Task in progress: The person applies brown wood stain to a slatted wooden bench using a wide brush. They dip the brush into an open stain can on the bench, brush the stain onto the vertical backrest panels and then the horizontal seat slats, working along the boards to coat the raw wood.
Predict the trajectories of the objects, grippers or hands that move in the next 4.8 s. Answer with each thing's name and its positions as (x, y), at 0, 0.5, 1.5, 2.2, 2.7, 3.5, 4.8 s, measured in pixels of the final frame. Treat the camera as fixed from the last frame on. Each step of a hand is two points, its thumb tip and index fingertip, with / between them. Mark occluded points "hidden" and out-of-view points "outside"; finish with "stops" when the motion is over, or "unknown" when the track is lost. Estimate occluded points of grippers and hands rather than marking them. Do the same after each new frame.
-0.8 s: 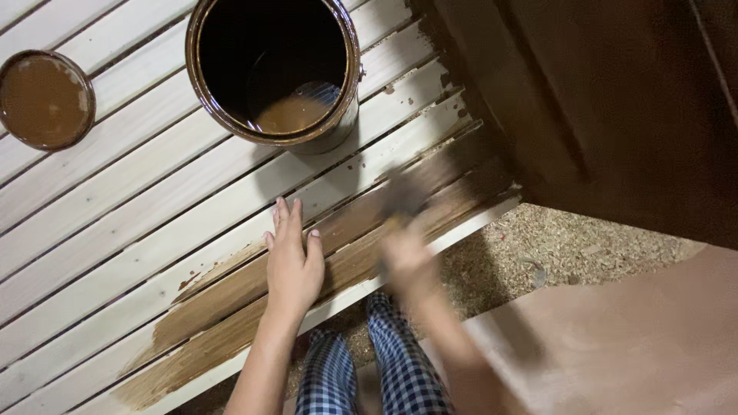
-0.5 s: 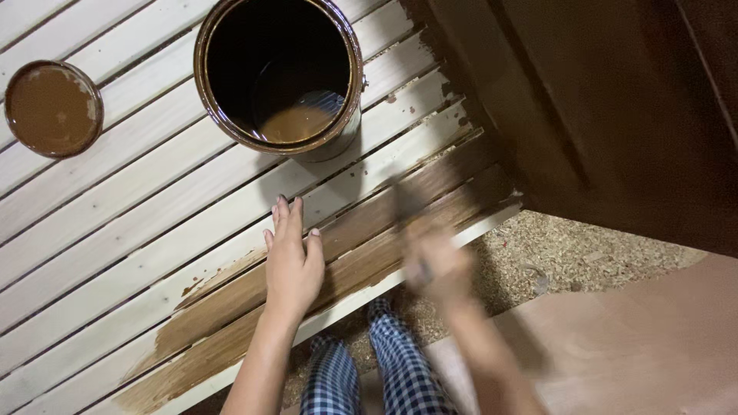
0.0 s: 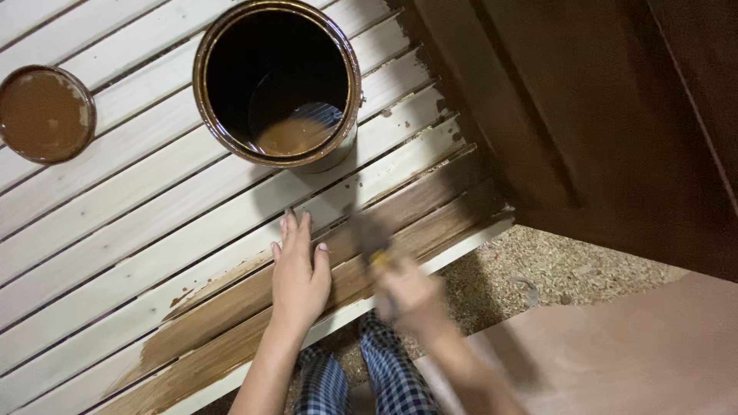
wide paintbrush with black and yellow handle: (376, 256) (405, 201) (269, 73) (452, 163) (455, 162) (458, 154) (460, 152)
open metal can of brown stain: (281, 89) (281, 89) (279, 56) (268, 35) (265, 55) stops
left hand: (321, 248)/(305, 215) (337, 222)/(316, 202) (320, 141)/(303, 136) (271, 127)/(243, 100) (258, 224)/(230, 191) (271, 230)/(250, 194) (319, 231)/(304, 196)
right hand: (387, 270)/(384, 267) (409, 200)/(408, 199) (268, 71)/(252, 44) (475, 161)/(482, 159) (465, 163)/(473, 156) (443, 163)/(453, 160) (457, 163)/(456, 152)

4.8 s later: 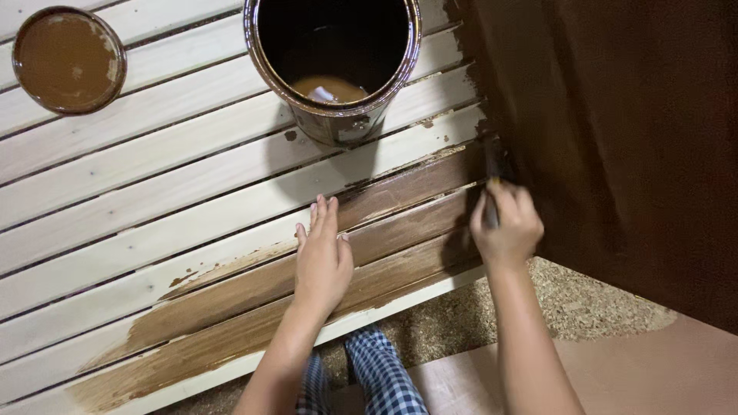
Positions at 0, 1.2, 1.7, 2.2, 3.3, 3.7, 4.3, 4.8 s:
wide paintbrush with black and yellow handle: (494, 181) (483, 178) (484, 195) (476, 149) (338, 258) (394, 226) (229, 298) (436, 220)
left hand: (340, 236)/(330, 199) (332, 250)/(326, 208) (337, 252)/(335, 211) (312, 254)/(313, 213) (265, 236)/(262, 193) (231, 240)/(225, 199) (212, 252)/(203, 214) (208, 262)/(198, 224)
right hand: (487, 191)/(490, 180) (489, 186)/(494, 177) (479, 210)/(479, 195) (469, 167)/(466, 157) (328, 278)/(320, 277) (434, 233)/(434, 228) (244, 293)/(245, 290) (452, 225)/(461, 229)

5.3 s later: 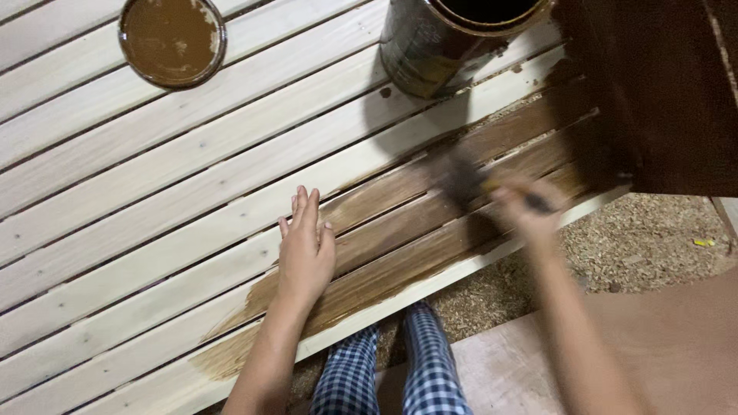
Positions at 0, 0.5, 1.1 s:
wide paintbrush with black and yellow handle: (485, 186) (436, 192) (589, 124)
left hand: (325, 225)/(312, 190) (332, 223)/(315, 190) (376, 211)/(357, 178)
right hand: (500, 190)/(504, 186) (453, 202)/(449, 189) (593, 137)/(589, 121)

